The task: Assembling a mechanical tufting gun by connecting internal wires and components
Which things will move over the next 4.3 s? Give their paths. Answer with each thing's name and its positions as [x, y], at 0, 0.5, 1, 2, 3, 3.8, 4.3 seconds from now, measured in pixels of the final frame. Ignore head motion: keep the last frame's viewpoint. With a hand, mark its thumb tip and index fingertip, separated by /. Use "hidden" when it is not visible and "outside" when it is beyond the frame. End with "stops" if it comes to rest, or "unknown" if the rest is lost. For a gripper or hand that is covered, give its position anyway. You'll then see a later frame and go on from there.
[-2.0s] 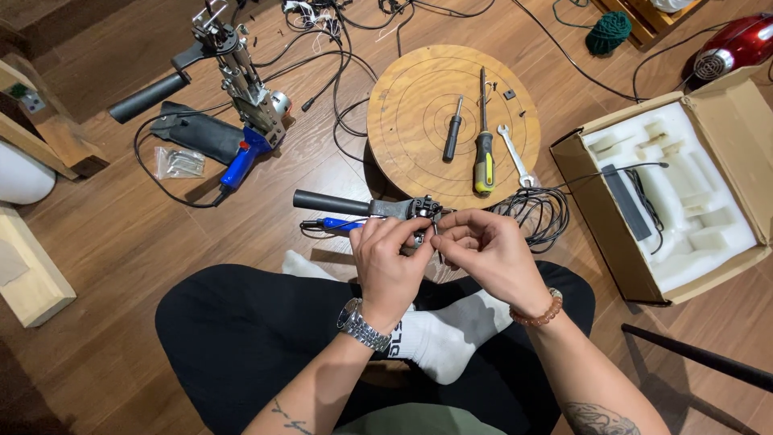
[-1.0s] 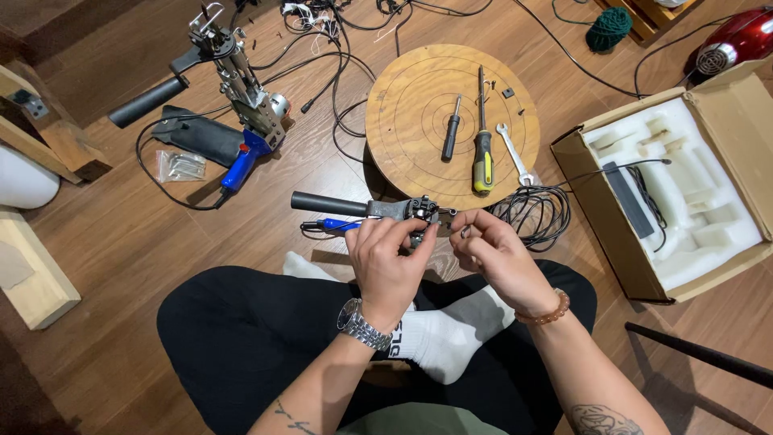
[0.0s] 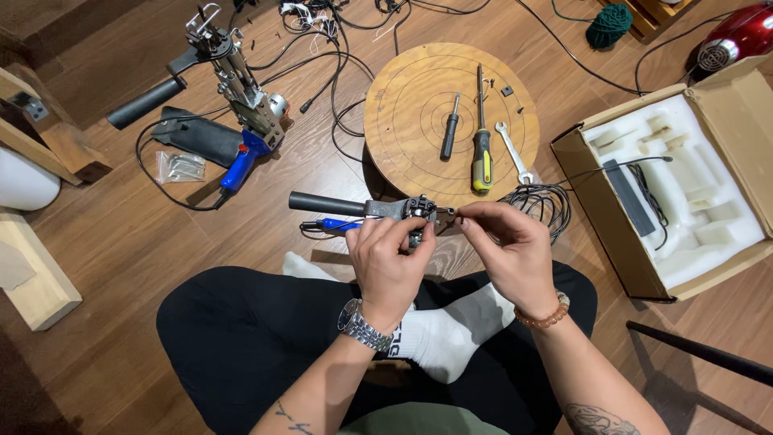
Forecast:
tufting gun with blue grip and black side handle: [384, 211] [384, 212] [384, 212] [405, 216] [395, 216] stops
small hex key: [457, 217] [445, 217] [439, 222] [435, 220] [425, 219] stops
left hand: [429, 228]/[427, 227] [428, 229]/[425, 225] [425, 237]/[415, 224] [419, 238]/[419, 188] [413, 236]/[413, 192] stops
right hand: [461, 222]/[461, 208] [452, 219]/[443, 213] [440, 229]/[440, 211] [442, 233]/[450, 225] [433, 221]/[425, 211] [430, 223]/[424, 215] [435, 229]/[425, 218]

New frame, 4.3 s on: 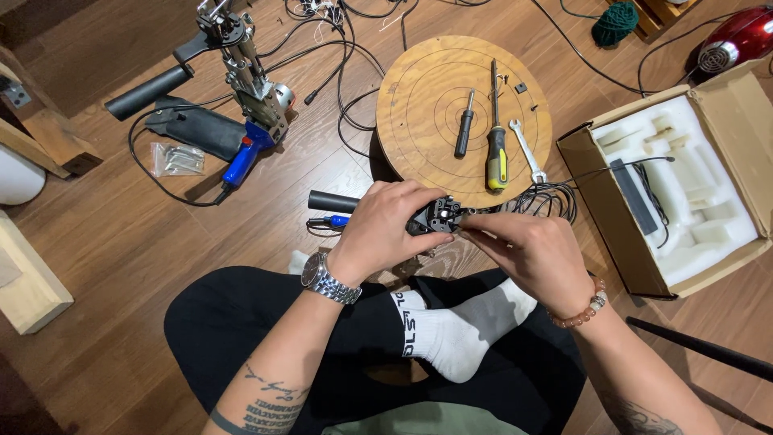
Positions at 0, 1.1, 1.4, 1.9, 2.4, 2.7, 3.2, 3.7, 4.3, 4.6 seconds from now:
left hand: [448, 241]/[442, 197] [448, 238]/[443, 196] [448, 239]/[446, 195] [421, 259]/[401, 249] [404, 252]/[412, 206] [420, 253]/[408, 224] [422, 257]/[405, 230] [429, 258]/[408, 233] stops
right hand: [472, 234]/[462, 224] [465, 242]/[470, 251] [462, 239]/[470, 254] [468, 238]/[474, 252] [467, 236]/[475, 252] [471, 236]/[480, 250] [464, 238]/[478, 259] [465, 235]/[478, 253] [463, 233]/[477, 259] [462, 233]/[473, 263]

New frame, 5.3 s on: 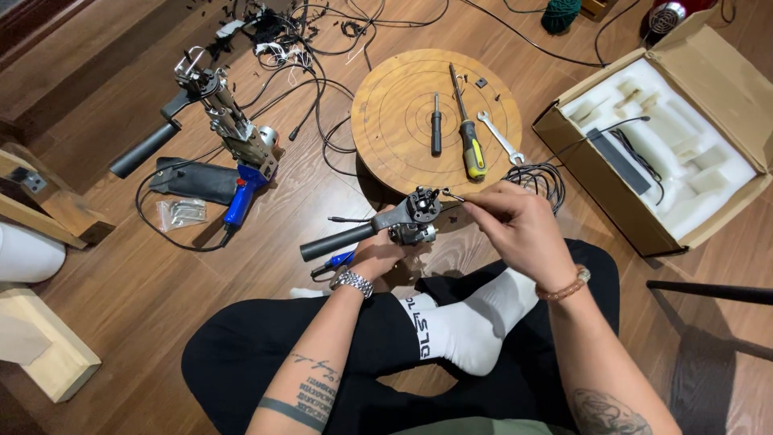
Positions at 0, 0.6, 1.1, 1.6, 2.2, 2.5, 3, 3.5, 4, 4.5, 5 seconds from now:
small hex key: [457, 199] [446, 183] stops
left hand: [412, 256]/[399, 236] [420, 246]/[410, 219] [419, 245]/[410, 218] [424, 245]/[410, 217] [421, 246]/[412, 220] [425, 245]/[411, 218] [408, 254]/[400, 228] [421, 243]/[414, 215] [423, 246]/[416, 219] [428, 242]/[415, 223] [422, 243]/[410, 213]
right hand: [466, 206]/[458, 196] [464, 186]/[454, 185] [463, 186]/[463, 194] [465, 188]/[466, 194] [453, 189]/[444, 191] [450, 198]/[441, 195] [451, 202]/[444, 204] [462, 189]/[445, 185] [461, 184]/[459, 194] [460, 180]/[457, 194] [447, 186]/[461, 188]

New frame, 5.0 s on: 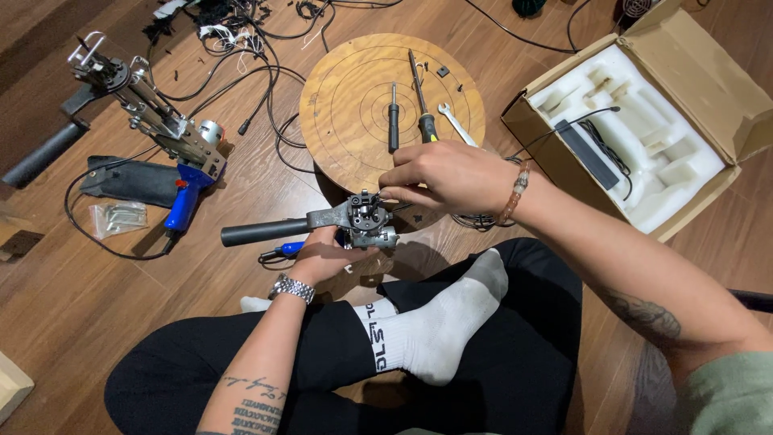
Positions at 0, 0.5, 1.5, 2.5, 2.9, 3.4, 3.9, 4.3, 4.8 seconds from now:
small hex key: [380, 196] [379, 194] [379, 194] [362, 183] [360, 181] [359, 181] [353, 171] stops
right hand: [382, 196]/[401, 198] [382, 191]/[388, 192] [386, 200]/[388, 194] [377, 173]/[361, 180] [377, 168]/[361, 175] [375, 163]/[359, 177] [370, 161]/[359, 174] [373, 166]/[355, 177] [352, 182]/[338, 180]

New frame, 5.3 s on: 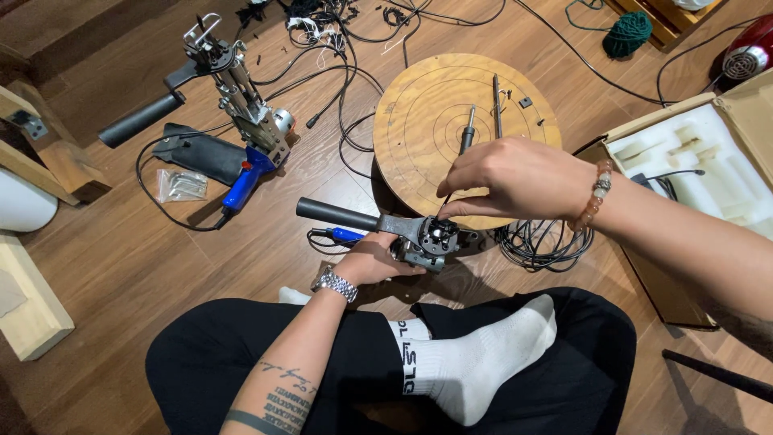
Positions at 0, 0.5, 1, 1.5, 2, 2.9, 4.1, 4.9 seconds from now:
right hand: [444, 213]/[446, 206] [448, 219]/[461, 213] [457, 217]/[460, 220] [472, 201]/[456, 204] [455, 193]/[446, 204] [439, 204]/[431, 206] [437, 216]/[424, 205] [439, 218]/[439, 206]

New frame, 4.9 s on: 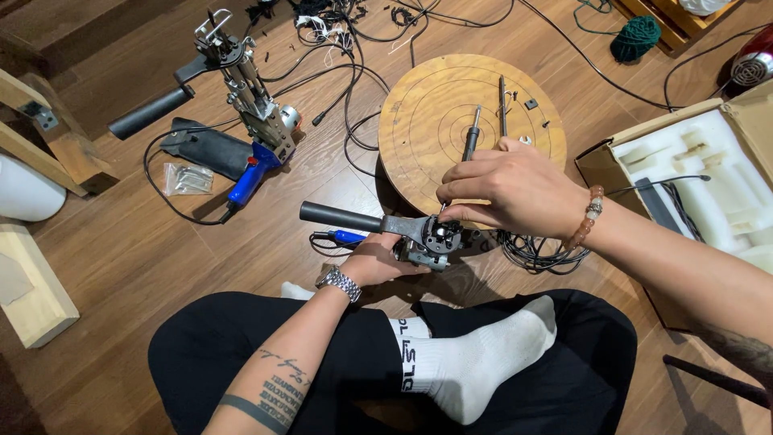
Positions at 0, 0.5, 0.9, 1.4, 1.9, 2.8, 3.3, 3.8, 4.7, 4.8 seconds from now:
small hex key: [443, 209] [439, 215] [451, 179] [560, 121] hidden hidden hidden hidden [461, 237] [455, 235]
small black screw: [545, 123] [545, 123] [545, 123] [545, 123] [541, 143] hidden hidden hidden hidden hidden
left hand: [424, 271]/[420, 236] [420, 274]/[421, 234] [423, 270]/[424, 225] [432, 286]/[419, 222] [415, 278]/[412, 256] [423, 263]/[417, 242] [417, 259]/[414, 240] [415, 260]/[413, 240] [430, 251]/[427, 251] [434, 252]/[423, 249]
right hand: [442, 216]/[442, 204] [445, 216]/[436, 212] [462, 179]/[445, 179] [560, 122]/[566, 116] [539, 143]/[541, 138] [441, 252]/[437, 242] [437, 249]/[429, 246] [428, 252]/[429, 244] [471, 241]/[480, 219] [466, 242]/[473, 221]

